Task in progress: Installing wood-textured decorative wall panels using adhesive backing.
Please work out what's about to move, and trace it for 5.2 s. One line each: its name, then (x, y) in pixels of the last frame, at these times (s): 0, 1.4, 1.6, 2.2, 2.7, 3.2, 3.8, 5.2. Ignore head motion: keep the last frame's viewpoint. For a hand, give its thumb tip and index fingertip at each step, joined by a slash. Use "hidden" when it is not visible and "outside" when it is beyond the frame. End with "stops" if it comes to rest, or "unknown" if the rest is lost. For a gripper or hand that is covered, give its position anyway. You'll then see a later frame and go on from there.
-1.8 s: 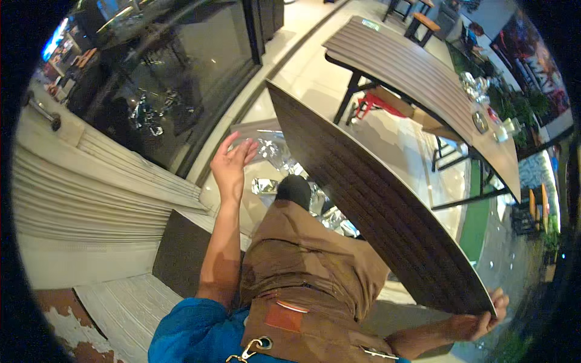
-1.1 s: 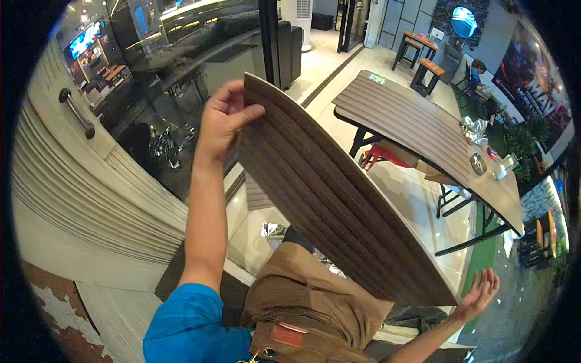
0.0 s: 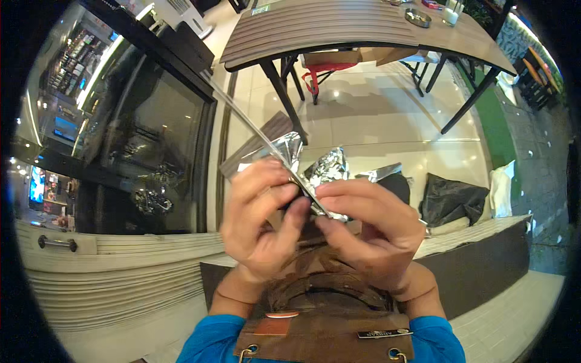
brown ribbed wood-textured wall panel: (268, 145) (300, 160) (298, 161) (299, 155) (298, 151) (304, 149) (305, 149) (309, 148)
left hand: (307, 200)/(292, 187) (275, 253)/(270, 237) (270, 250)/(268, 236) (268, 246)/(263, 231) (271, 245)/(265, 230) (270, 244)/(262, 232) (266, 243)/(262, 230) (269, 248)/(258, 238)
right hand: (325, 221)/(329, 198) (301, 251)/(296, 236) (300, 250)/(294, 234) (296, 249)/(288, 235) (293, 243)/(290, 231) (292, 245)/(288, 232) (292, 241)/(286, 230) (287, 248)/(282, 234)

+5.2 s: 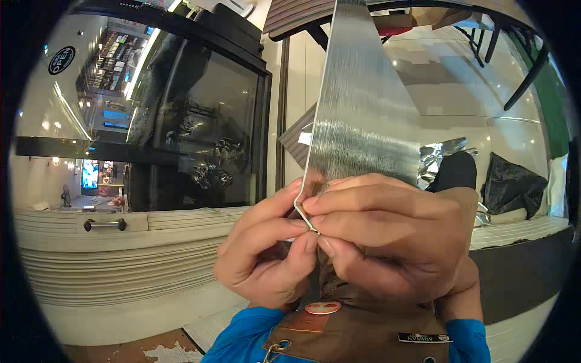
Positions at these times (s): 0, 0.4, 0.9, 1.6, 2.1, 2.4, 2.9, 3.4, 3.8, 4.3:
brown ribbed wood-textured wall panel: (363, 113) (369, 114) (373, 113) (376, 111) (363, 108) (346, 108) stops
left hand: (314, 234)/(301, 221) (316, 233)/(302, 221) (318, 235)/(303, 224) (314, 229)/(299, 217) (305, 225)/(297, 213) (303, 224)/(291, 211) (303, 224)/(293, 215) (306, 229)/(293, 218) (309, 231)/(294, 222) (310, 228)/(295, 219)
right hand: (333, 237)/(327, 221) (334, 234)/(327, 221) (335, 237)/(327, 224) (339, 236)/(328, 217) (336, 229)/(322, 214) (330, 228)/(314, 213) stops

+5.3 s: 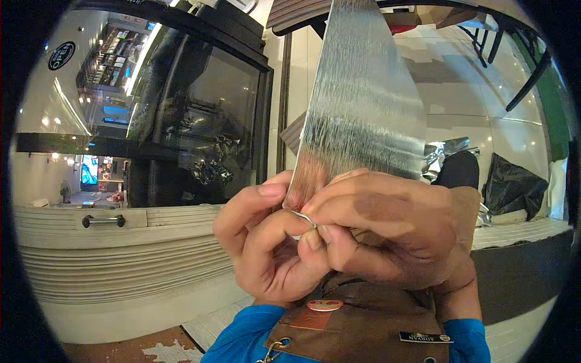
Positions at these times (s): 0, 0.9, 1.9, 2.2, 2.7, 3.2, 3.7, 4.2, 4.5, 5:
brown ribbed wood-textured wall panel: (363, 104) (367, 104) (386, 104) (397, 105) stops

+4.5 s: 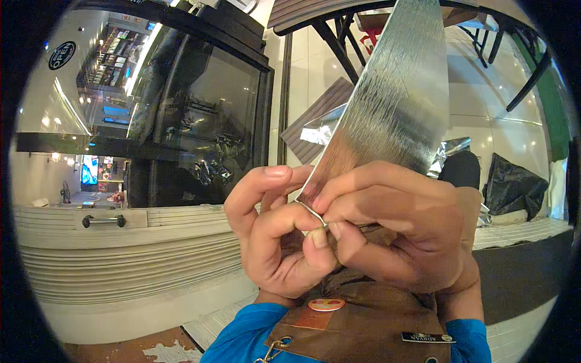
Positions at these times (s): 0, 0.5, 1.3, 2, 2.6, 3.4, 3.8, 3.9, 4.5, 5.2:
brown ribbed wood-textured wall panel: (397, 104) (399, 105) (395, 104) (389, 102) (399, 104) (376, 65) (428, 46) (441, 45) (431, 29) (364, 56)
silver foil backing sheet: hidden hidden hidden hidden hidden (374, 137) (383, 123) (380, 127) (394, 126) (413, 94)
left hand: (328, 224)/(313, 219) (323, 226)/(312, 221) (321, 227)/(310, 219) (333, 245)/(298, 208) (325, 225)/(306, 213) (319, 165)/(312, 162) (310, 125)/(300, 122) (320, 119)/(311, 115) (371, 115)/(363, 109) (224, 87)/(219, 93)
right hand: (343, 223)/(334, 218) (342, 223)/(333, 219) (343, 225)/(335, 217) (339, 221)/(333, 210) (340, 217)/(334, 205) (418, 145)/(416, 148) (426, 113)/(428, 111) (421, 110)/(423, 107) (421, 125)/(446, 93) (460, 99)/(462, 103)

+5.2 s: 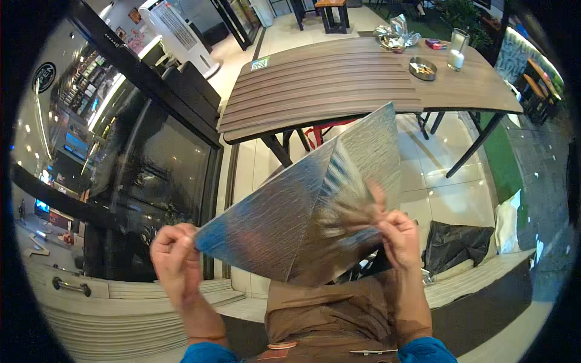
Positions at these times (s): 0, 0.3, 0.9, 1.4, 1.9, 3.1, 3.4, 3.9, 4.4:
brown ribbed wood-textured wall panel: (295, 209) (239, 79) (174, 100) hidden outside hidden hidden hidden hidden
silver foil backing sheet: (343, 209) (379, 123) (315, 234) (254, 213) hidden hidden hidden hidden hidden
left hand: (184, 236)/(180, 238) (108, 134)/(110, 139) (66, 84)/(69, 83) unknown
right hand: (381, 222)/(383, 225) (454, 156)/(457, 159) (530, 232)/(531, 235) (386, 153)/(384, 145) (148, 337)/(176, 362) unknown

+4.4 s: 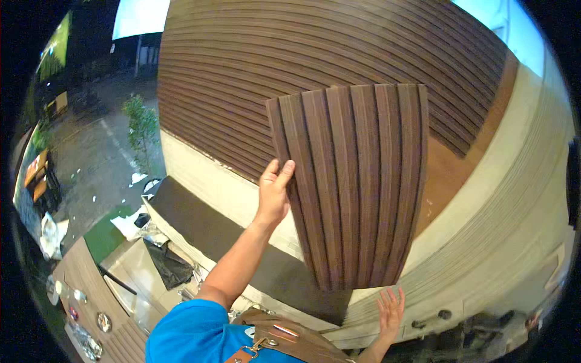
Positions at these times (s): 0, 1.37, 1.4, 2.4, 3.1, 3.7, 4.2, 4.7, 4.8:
brown ribbed wood-textured wall panel: (352, 186) (359, 176) (362, 174) (380, 151) (376, 147) (376, 145) stops
left hand: (290, 162)/(295, 156) (255, 179)/(269, 176) (260, 177)/(269, 172) (320, 107)/(320, 107) (323, 101)/(320, 102) stops
right hand: (390, 300)/(398, 285) (476, 234)/(483, 228) (477, 234)/(484, 229) (468, 203)/(475, 201) (463, 198)/(465, 197) (462, 194)/(462, 194) (462, 193)/(463, 192) stops

